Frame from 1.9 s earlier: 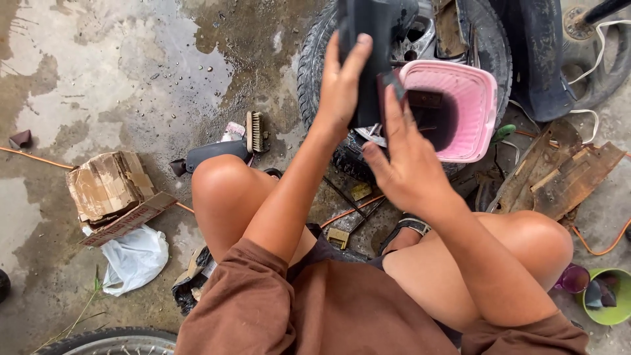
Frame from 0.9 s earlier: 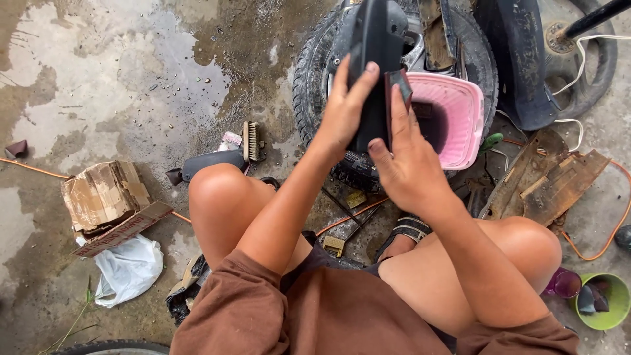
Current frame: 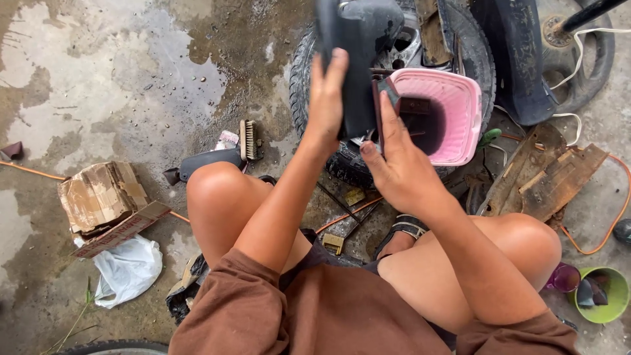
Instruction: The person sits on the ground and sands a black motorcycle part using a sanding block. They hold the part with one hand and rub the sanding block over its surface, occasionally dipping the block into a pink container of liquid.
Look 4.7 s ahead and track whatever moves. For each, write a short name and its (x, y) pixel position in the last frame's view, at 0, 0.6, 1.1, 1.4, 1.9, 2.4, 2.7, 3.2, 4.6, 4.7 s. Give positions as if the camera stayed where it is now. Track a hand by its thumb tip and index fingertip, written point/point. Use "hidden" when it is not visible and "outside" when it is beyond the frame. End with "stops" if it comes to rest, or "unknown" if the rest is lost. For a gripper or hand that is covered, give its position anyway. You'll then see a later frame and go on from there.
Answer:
black plastic motorcycle part: (351, 59) (366, 60) (356, 62) (370, 56) (354, 52) (352, 54) (370, 62) (381, 71) (367, 76) (370, 78)
dark red sanding block: (385, 99) (391, 91) (437, 74) (393, 89) (388, 95) (391, 105) (407, 95) (413, 94) (396, 125) (400, 114)
left hand: (342, 52)/(334, 46) (359, 61)/(338, 46) (345, 51)/(340, 38) (370, 61)/(352, 37) (354, 51)/(339, 35) (362, 65)/(326, 34) (383, 76)/(346, 38) (396, 91)/(355, 42) (389, 116)/(351, 78) (390, 111)/(353, 77)
right hand: (364, 145)/(384, 92) (366, 140)/(389, 86) (441, 105)/(441, 65) (363, 142)/(393, 83) (357, 145)/(387, 89) (344, 148)/(391, 99) (372, 122)/(409, 90) (386, 117)/(413, 88) (368, 194)/(396, 120) (376, 180)/(401, 107)

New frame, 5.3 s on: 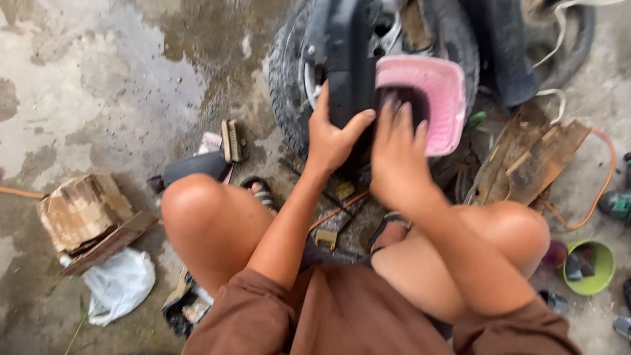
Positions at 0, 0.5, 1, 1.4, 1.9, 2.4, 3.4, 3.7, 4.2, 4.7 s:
black plastic motorcycle part: (349, 69) (354, 68) (358, 68) (344, 72) (344, 61) (346, 67) (326, 68) (331, 53) (334, 57) (346, 59)
dark red sanding block: (386, 106) (392, 107) (391, 98) (374, 121) (372, 117) (381, 112) (374, 124) (372, 114) (373, 112) (377, 109)
left hand: (372, 110)/(332, 69) (378, 116)/(340, 74) (378, 111)/(340, 65) (368, 106)/(332, 74) (366, 100)/(333, 66) (372, 110)/(335, 73) (347, 94)/(335, 76) (367, 97)/(327, 65) (368, 94)/(323, 65) (374, 100)/(330, 66)
right hand: (385, 172)/(386, 105) (390, 175)/(393, 108) (391, 169)/(394, 96) (380, 185)/(375, 116) (383, 185)/(376, 113) (386, 176)/(383, 111) (330, 177)/(363, 104) (331, 161)/(369, 106) (336, 156)/(372, 104) (339, 156)/(377, 109)

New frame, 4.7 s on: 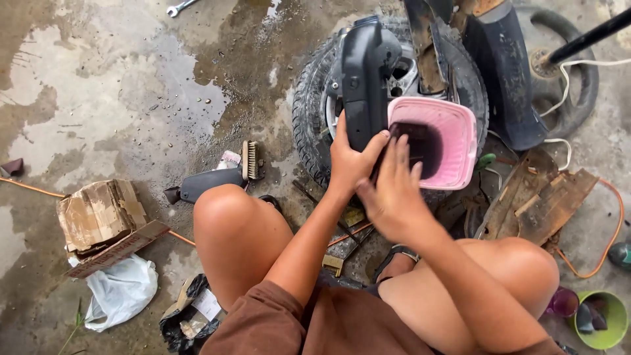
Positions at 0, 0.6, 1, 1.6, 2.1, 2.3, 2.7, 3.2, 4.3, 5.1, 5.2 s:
black plastic motorcycle part: (364, 95) (368, 97) (351, 93) (349, 96) (350, 92) (359, 98) (357, 97) (339, 101) (347, 100) (347, 98) (363, 111)
dark red sanding block: (390, 140) (399, 139) (389, 139) (387, 136) (382, 137) (388, 135) (392, 136) (368, 144) (374, 141) (377, 140) (385, 128)
left hand: (388, 132)/(348, 100) (389, 138)/(355, 105) (370, 120)/(353, 98) (372, 128)/(355, 108) (379, 122)/(341, 97) (382, 128)/(348, 103) (377, 127)/(365, 109) (348, 111)/(348, 108) (351, 115)/(355, 117) (347, 105)/(351, 101) (364, 117)/(369, 123)
right hand: (354, 181)/(389, 140) (371, 173)/(397, 137) (360, 176)/(390, 138) (366, 166)/(388, 132) (329, 197)/(383, 136) (331, 196)/(387, 137) (369, 151)/(378, 129) (364, 183)/(363, 157) (341, 207)/(372, 138) (343, 208)/(373, 141) (348, 187)/(384, 123)

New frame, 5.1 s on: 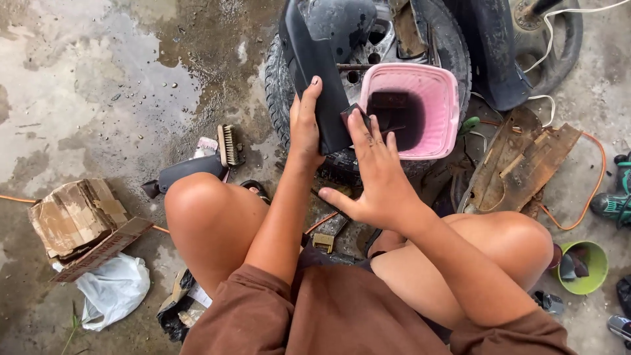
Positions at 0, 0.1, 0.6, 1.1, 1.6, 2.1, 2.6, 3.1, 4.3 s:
black plastic motorcycle part: (317, 73) (336, 86) (311, 77) (324, 82) (340, 87) (337, 85) (338, 84) (310, 84) (304, 116)
dark red sanding block: (352, 117) (359, 104) (346, 119) (353, 114) (358, 101) (360, 106) (358, 110) (399, 114) (375, 110)
left hand: (317, 82)/(323, 77) (337, 94)/(345, 99) (308, 82)/(319, 80) (324, 90)/(332, 93) (337, 102)/(344, 101) (336, 102)/(343, 103) (336, 102)/(344, 107) (303, 91)/(319, 81) (351, 121)/(317, 105)
right hand: (322, 193)/(348, 119) (326, 171)/(358, 99) (319, 191)/(345, 117) (328, 182)/(356, 113) (330, 167)/(358, 101) (329, 173)/(359, 108) (328, 179)/(358, 112) (394, 129)/(399, 92) (355, 123)/(374, 81)

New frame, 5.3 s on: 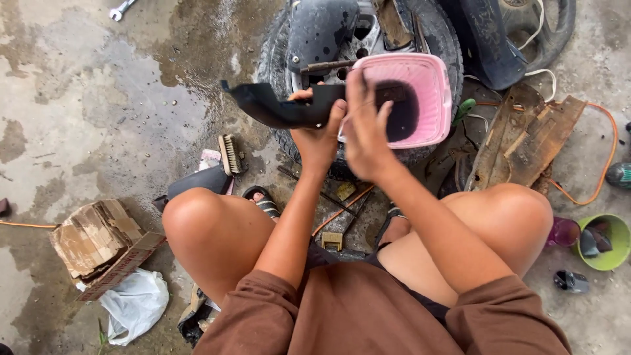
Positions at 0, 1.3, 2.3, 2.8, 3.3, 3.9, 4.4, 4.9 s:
black plastic motorcycle part: (292, 108) (294, 105) (311, 109) (304, 108) (307, 109) (305, 107) (282, 102) (287, 97)
dark red sanding block: (355, 87) (362, 81) (369, 59) (373, 64) (367, 69) (403, 63) (383, 122) (400, 65)
left hand: (340, 104)/(313, 96) (340, 99)/(307, 91) (355, 105)/(320, 97) (349, 102)/(313, 97) (354, 103)/(320, 97) (343, 104)/(307, 93) (299, 103)/(294, 86) (317, 90)/(288, 82)
right hand: (345, 113)/(357, 67) (350, 106)/(358, 65) (361, 87)/(370, 49) (361, 94)/(369, 55) (352, 105)/(358, 56) (403, 68)/(403, 47) (385, 136)/(382, 119) (398, 92)/(396, 53)

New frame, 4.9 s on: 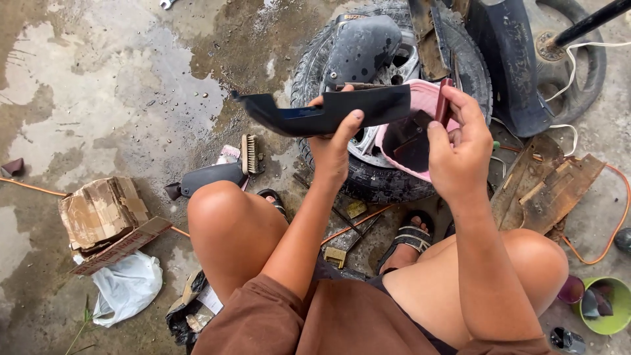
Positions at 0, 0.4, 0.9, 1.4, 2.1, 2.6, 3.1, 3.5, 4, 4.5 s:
black plastic motorcycle part: (327, 112) (362, 134) (406, 164) (385, 170) (371, 188) (365, 184) (363, 183) (372, 188) (379, 187) (374, 188)
dark red sanding block: (444, 103) (414, 120) (426, 110) (405, 106) (400, 102) (396, 108) (392, 111) (411, 99) (419, 89) (414, 93)
left hand: (359, 112)/(330, 99) (405, 135)/(374, 120) (423, 161)/(410, 122) (399, 122)/(371, 101) (385, 124)/(371, 102) (384, 119)/(363, 96) (380, 117)/(359, 94) (395, 123)/(372, 90) (397, 124)/(375, 91) (391, 130)/(373, 100)
right hand: (437, 127)/(442, 90) (433, 116)/(419, 93) (417, 119)/(432, 97) (396, 135)/(404, 89) (377, 131)/(399, 92) (367, 140)/(391, 96) (358, 156)/(388, 109) (382, 128)/(415, 85) (371, 131)/(414, 81) (368, 139)/(407, 87)

